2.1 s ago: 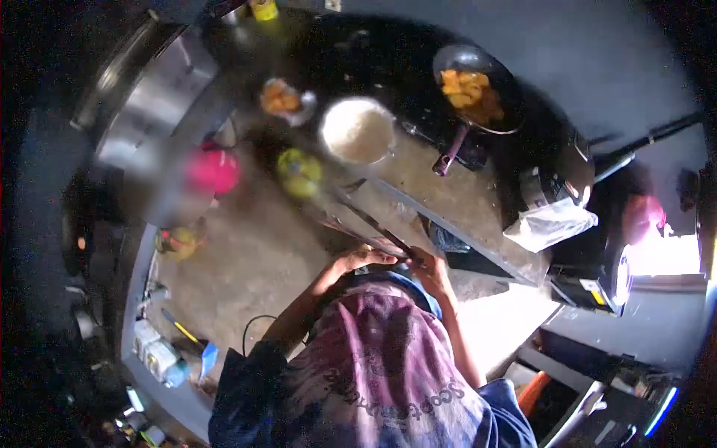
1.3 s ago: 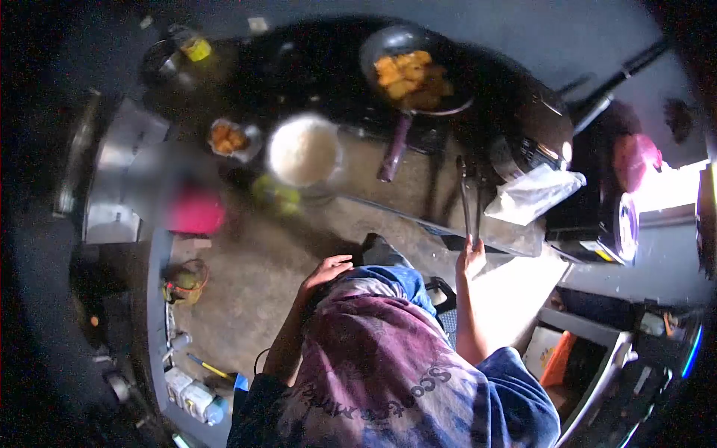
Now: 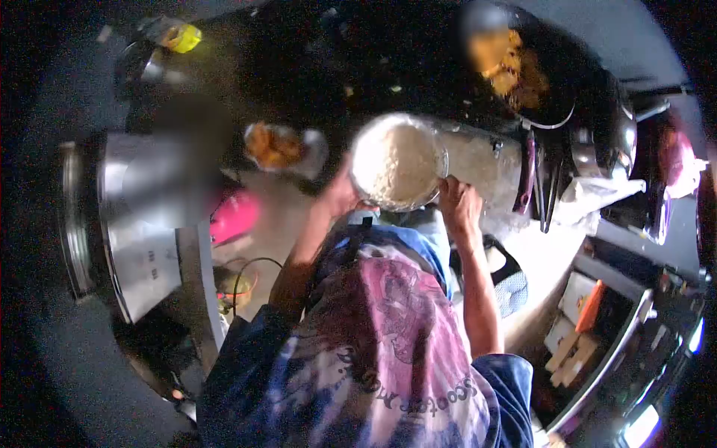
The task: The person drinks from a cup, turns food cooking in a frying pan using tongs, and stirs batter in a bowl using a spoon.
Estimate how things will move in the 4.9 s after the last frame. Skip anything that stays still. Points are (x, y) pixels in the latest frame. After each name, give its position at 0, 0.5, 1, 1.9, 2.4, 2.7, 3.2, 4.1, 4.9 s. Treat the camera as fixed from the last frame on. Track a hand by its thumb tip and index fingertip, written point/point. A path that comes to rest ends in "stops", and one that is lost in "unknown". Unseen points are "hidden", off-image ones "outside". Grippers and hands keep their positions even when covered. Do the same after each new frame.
metal spoon: (437, 179) (406, 194) (397, 196) (404, 199) (427, 179) (397, 200) (431, 172) (407, 200) (402, 200)
left hand: (347, 156)/(376, 169) (345, 146)/(379, 163) (344, 152)/(376, 167) (343, 153)/(377, 170) (345, 150)/(380, 164) (346, 151)/(377, 167) (346, 148)/(374, 163) (349, 149)/(360, 166) (346, 149)/(367, 163)
right hand: (443, 182)/(447, 190) (416, 201)/(418, 207) (405, 199)/(405, 204) (413, 207)/(411, 209) (434, 193)/(438, 196) (409, 204)/(409, 209) (433, 182)/(436, 192) (417, 202)/(415, 201) (411, 210)/(418, 212)

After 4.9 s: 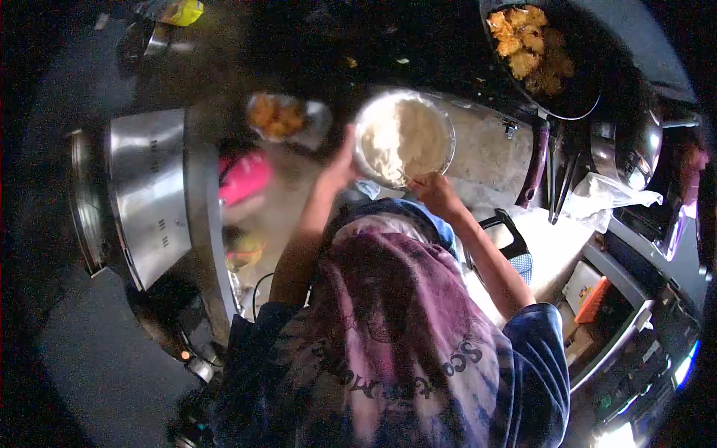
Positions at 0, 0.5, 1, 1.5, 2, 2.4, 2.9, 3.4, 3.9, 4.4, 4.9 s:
metal spoon: (406, 177) (416, 173) (435, 154) (403, 166) (396, 172) (428, 170) (411, 161) (398, 169) (416, 168) (422, 158) (420, 165)
left hand: (348, 125)/(372, 136) (347, 127)/(376, 141) (350, 128)/(372, 139) (349, 128)/(372, 140) (350, 128)/(376, 142) (350, 129)/(375, 143) (351, 137)/(371, 138) (349, 127)/(366, 134) (351, 128)/(370, 137) (349, 130)/(369, 139) (340, 135)/(351, 142)
right hand: (414, 188)/(421, 190) (414, 180)/(417, 187) (424, 167)/(428, 172) (401, 177)/(397, 185) (390, 181)/(396, 186) (419, 177)/(419, 186) (416, 178)/(408, 178) (395, 180)/(397, 184) (409, 185)/(412, 186) (423, 178)/(420, 180) (450, 228)/(453, 220)

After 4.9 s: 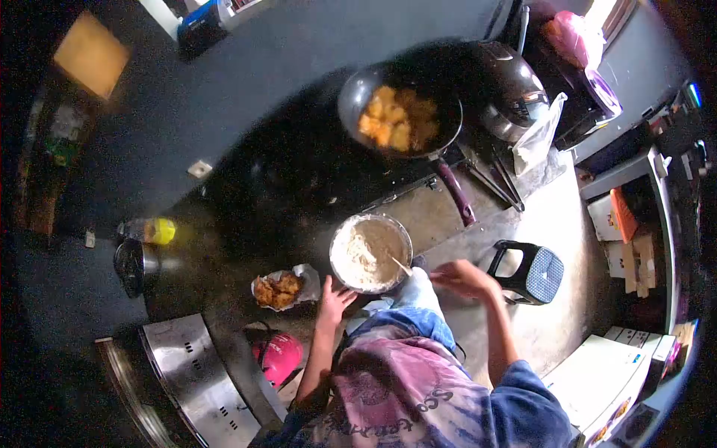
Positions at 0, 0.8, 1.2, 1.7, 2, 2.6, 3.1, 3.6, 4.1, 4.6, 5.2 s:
metal tongs: (496, 179) (490, 176) (508, 186) (450, 128) (398, 131) (389, 114) (406, 107) (422, 106) (398, 94) (395, 98) (388, 97)
left hand: (326, 276)/(339, 278) (442, 182)/(455, 188) (454, 184)/(465, 186) (455, 187)/(466, 191) stops
right hand: (433, 280)/(435, 274) (502, 201)/(513, 188) (520, 223)/(526, 216) (483, 174)/(493, 142) (449, 160)/(443, 137) (426, 140)/(434, 131) (436, 135)/(447, 134) (453, 125)/(462, 125) (418, 121)/(432, 119) (422, 107)/(433, 129) (421, 100)/(421, 115)

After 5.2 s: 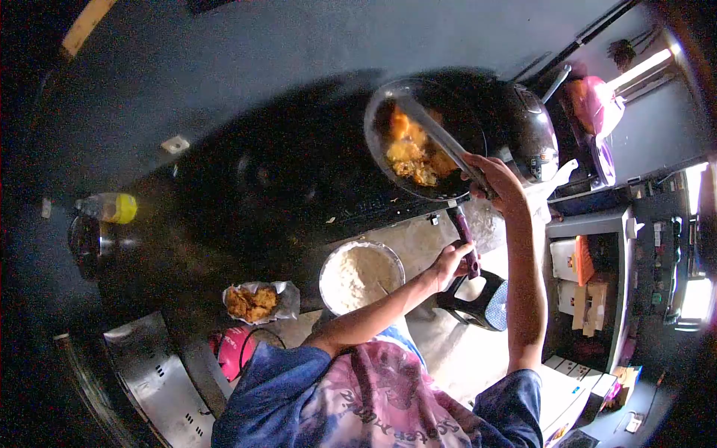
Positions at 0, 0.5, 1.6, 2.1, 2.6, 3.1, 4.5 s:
metal tongs: (441, 139) (455, 147) (413, 146) (430, 156) (435, 162) (437, 179) (472, 197)
left hand: (472, 242)/(475, 248) (472, 242)/(476, 248) (472, 242)/(475, 248) (472, 242)/(475, 248) (471, 244)/(476, 252) (469, 249)/(471, 258) (471, 255)/(475, 263)
right hand: (471, 152)/(464, 166) (475, 161)/(473, 174) (437, 164)/(441, 185) (446, 178)/(453, 187) (451, 186)/(463, 197) (455, 206)/(464, 209) (491, 219)/(499, 219)

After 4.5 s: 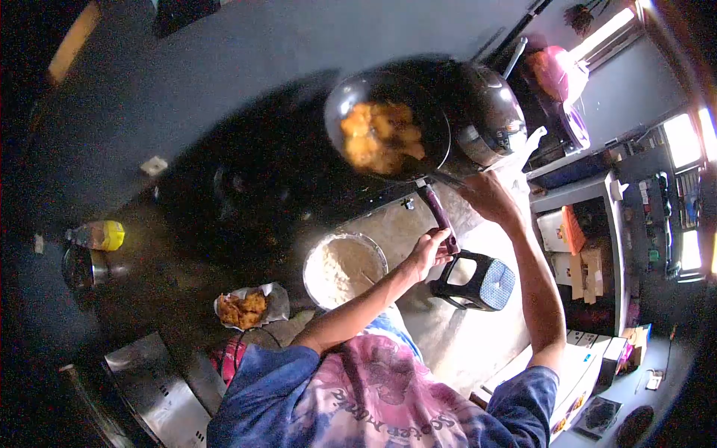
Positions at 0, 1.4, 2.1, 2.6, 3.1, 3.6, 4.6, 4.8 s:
metal tongs: (438, 172) (424, 162) (424, 154) (423, 155) (441, 164) (431, 173) (422, 173) (421, 174)
right hand: (460, 191)/(469, 189) (463, 184)/(454, 161) (457, 169)/(461, 163) (458, 168)/(465, 172) (473, 175)/(479, 180) (459, 182)/(462, 192) (448, 185)/(448, 195) (444, 183)/(445, 194)

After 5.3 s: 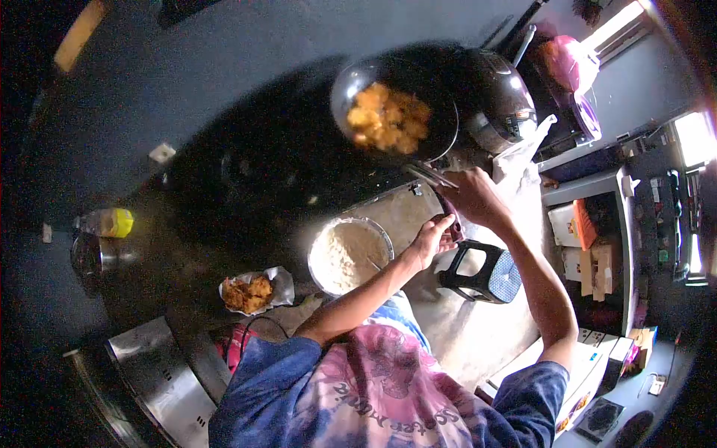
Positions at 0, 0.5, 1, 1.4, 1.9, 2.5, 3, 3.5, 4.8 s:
metal tongs: (425, 175) (427, 130) (420, 155) (425, 155) (435, 126) (430, 147) (449, 137) (432, 148) (446, 131)
right hand: (443, 187)/(448, 184) (465, 157)/(469, 167) (440, 174)/(447, 164) (443, 172)/(448, 161) (446, 154)/(460, 147) (443, 170)/(454, 159) (459, 167)/(473, 162) (438, 171)/(455, 164) (468, 140)/(469, 144)

